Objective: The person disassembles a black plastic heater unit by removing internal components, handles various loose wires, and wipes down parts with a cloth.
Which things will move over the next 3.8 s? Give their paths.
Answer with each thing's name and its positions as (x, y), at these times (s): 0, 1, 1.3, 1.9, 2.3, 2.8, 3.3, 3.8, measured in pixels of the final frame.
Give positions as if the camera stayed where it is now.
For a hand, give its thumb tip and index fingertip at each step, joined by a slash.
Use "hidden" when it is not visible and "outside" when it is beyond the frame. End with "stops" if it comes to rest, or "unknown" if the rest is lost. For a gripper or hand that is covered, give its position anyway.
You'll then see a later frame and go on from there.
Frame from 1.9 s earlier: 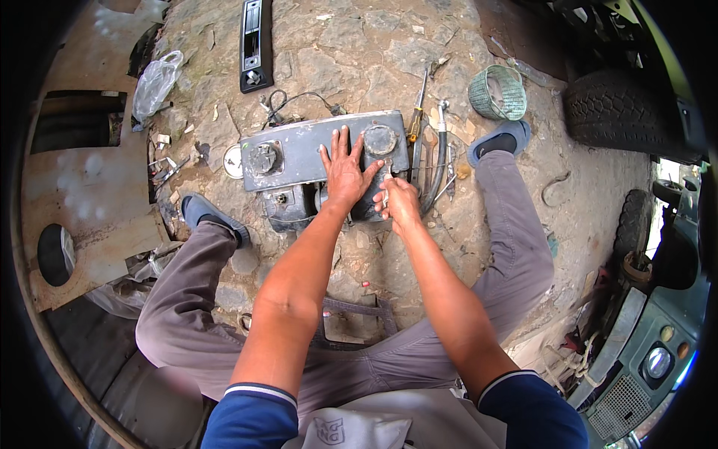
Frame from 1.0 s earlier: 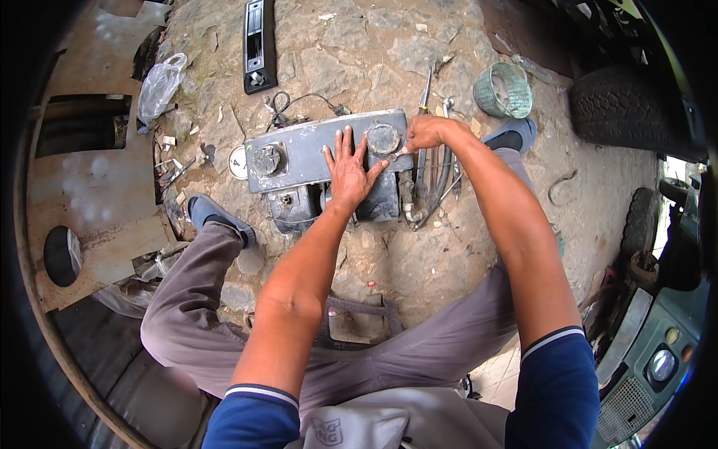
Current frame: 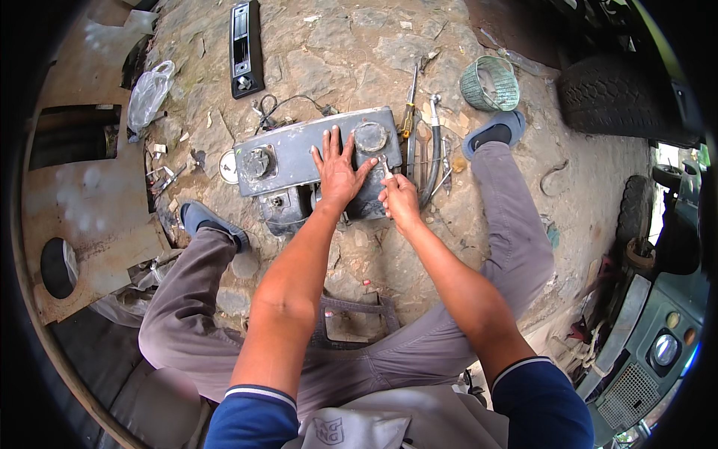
small metal wrench: (387, 171) (393, 157) (388, 144) (398, 163) (383, 175) (398, 148) (403, 132) (433, 160)
right hand: (388, 176)/(381, 184) (396, 159)/(404, 165) (388, 143)/(398, 135) (405, 169)/(402, 173) (385, 179)/(378, 189) (402, 153)/(397, 163) (408, 134)/(410, 138) (427, 146)/(423, 153)

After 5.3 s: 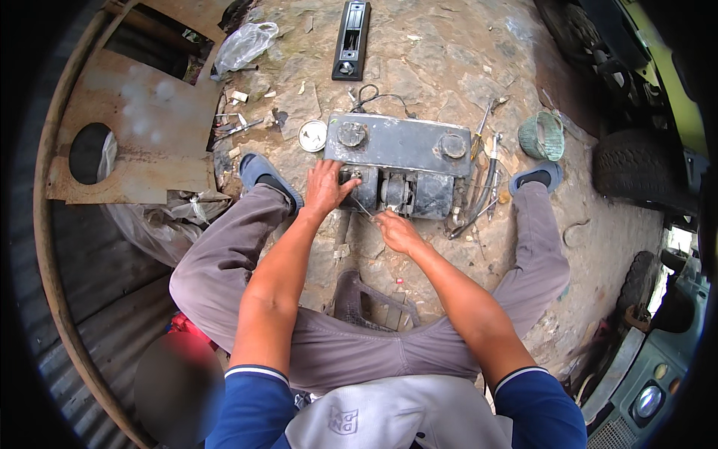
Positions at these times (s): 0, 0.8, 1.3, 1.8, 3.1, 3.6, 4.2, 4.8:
small metal wrench: (366, 211) (428, 191) (382, 216) (392, 216) (369, 200) (369, 195) (360, 190) (343, 206)
left hand: (354, 180)/(339, 166) (345, 191)/(339, 182) (337, 185)/(333, 190) (321, 163)/(319, 169) (336, 191)/(337, 197) (329, 183)/(333, 186) (330, 184)/(331, 186) (330, 180)/(333, 179)
right hand: (381, 226)/(376, 217) (422, 197)/(422, 188) (381, 223)/(386, 219) (388, 222)/(393, 218) (358, 200)/(359, 203) (359, 198)/(361, 199) (350, 190)/(356, 188) (346, 214)/(348, 209)

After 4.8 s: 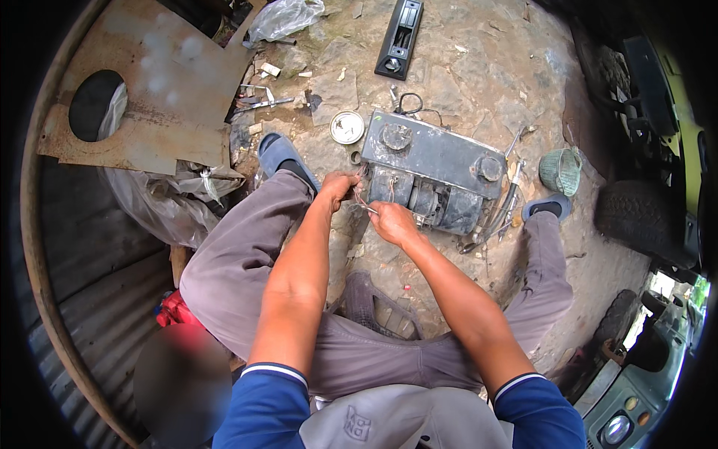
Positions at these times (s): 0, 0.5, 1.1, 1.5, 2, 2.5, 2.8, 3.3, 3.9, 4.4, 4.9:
small metal wrench: (369, 208) (411, 208) (391, 211) (379, 211) (392, 213) (381, 221) (382, 221) (385, 218) (394, 202) (396, 207) (418, 208)
left hand: (356, 178)/(359, 177) (352, 192)/(352, 184) (350, 200)/(353, 193) (353, 199)/(357, 195) (340, 183)/(339, 177) (362, 183)/(362, 193) (358, 188)/(359, 195) (359, 192)/(355, 198) (353, 199)/(351, 198) (356, 182)/(346, 180) (364, 174)/(359, 177)
right hand: (372, 217)/(373, 212) (403, 206)/(403, 206) (381, 212)/(383, 215) (367, 202)/(369, 210) (381, 210)/(381, 216) (370, 206)/(366, 212) (370, 204)/(366, 211) (374, 205)/(372, 212) (389, 204)/(394, 198) (392, 206)/(394, 200) (410, 205)/(411, 203)

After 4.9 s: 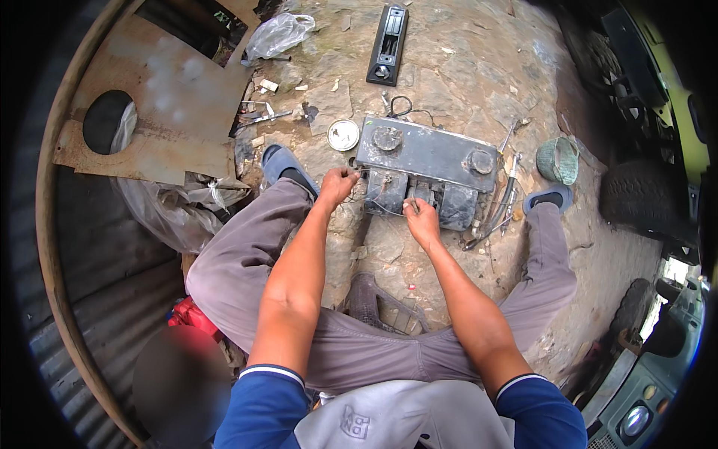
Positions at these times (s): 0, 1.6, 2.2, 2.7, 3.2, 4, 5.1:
small metal wrench: (414, 205) (393, 179) (389, 186) (392, 215) (459, 236) hidden hidden
left hand: (360, 177)/(356, 181) (378, 168)/(376, 170) (370, 160)/(367, 172) (371, 187)/(375, 186) (347, 151)/(345, 152) (375, 131)/(351, 130) (390, 155)/(373, 132)
right hand: (406, 203)/(407, 202) (380, 176)/(382, 177) (378, 187)/(379, 185) (393, 217)/(393, 217) (453, 240)/(456, 236) (489, 161)/(497, 164) (467, 173)/(485, 158)

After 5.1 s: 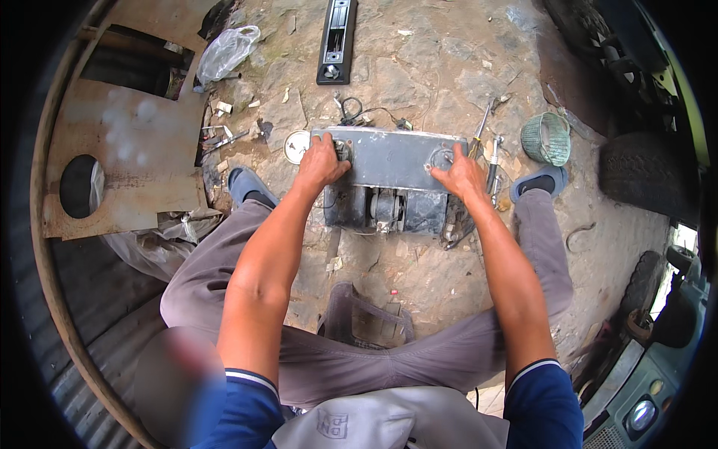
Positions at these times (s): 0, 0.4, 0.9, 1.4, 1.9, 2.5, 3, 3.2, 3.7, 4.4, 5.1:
black plastic heater unit: (388, 177) (390, 190) (381, 223) (383, 228) (390, 224) (389, 223) (388, 223) (387, 223) (388, 218) (388, 201) (391, 187)
black wire with small switch: (376, 110) (376, 110) (376, 110) (376, 176) (391, 173) (398, 169) (396, 170) (396, 165) (366, 126) stops
left hand: (346, 164)/(326, 141) (340, 203)/(321, 183) (339, 263)/(318, 247) (339, 267)/(319, 248) (341, 265)/(320, 246) (341, 264)/(320, 244) (341, 263)/(319, 244) (339, 261)/(319, 243) (340, 256)/(319, 237) (342, 221)/(324, 199) (341, 184)/(325, 161)
right hand: (435, 171)/(457, 151) (435, 213)/(461, 196) (449, 223)/(459, 219) (395, 193)/(405, 188) (422, 186)/(434, 181) (465, 173)/(468, 176) (451, 173)/(452, 178) (435, 173)/(435, 169) (449, 173)/(452, 160) (464, 181)/(470, 178) (471, 178)/(477, 174)

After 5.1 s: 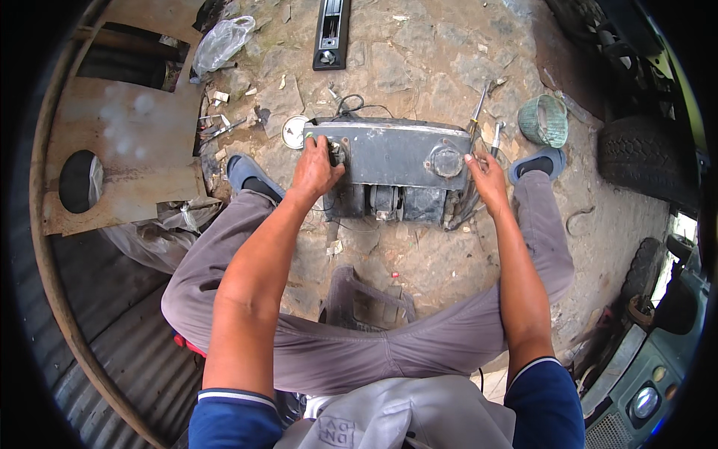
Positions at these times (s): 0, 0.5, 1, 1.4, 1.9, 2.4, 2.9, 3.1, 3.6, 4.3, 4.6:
black plastic heater unit: (388, 168) (386, 166) (385, 166) (388, 164) (385, 166) (383, 162) (381, 157) (382, 153) (389, 144) (392, 142) (389, 133)
left hand: (339, 167)/(322, 145) (341, 155)/(315, 136) (327, 197)/(315, 198) (314, 184)/(323, 190) (318, 181)/(322, 186) (321, 177)/(323, 185) (318, 169)/(325, 178) (315, 160)/(325, 163) (337, 146)/(340, 151) (326, 144)/(332, 149) (314, 124)/(326, 132)
right hand: (468, 158)/(474, 155) (461, 166)/(466, 165) (462, 172)/(462, 180) (462, 180)/(462, 186) (454, 187)/(449, 194) (449, 187)/(448, 195) (454, 182)/(455, 191) (458, 168)/(460, 186) (466, 167)/(474, 169) (458, 193)/(465, 184) (461, 176)/(467, 170)

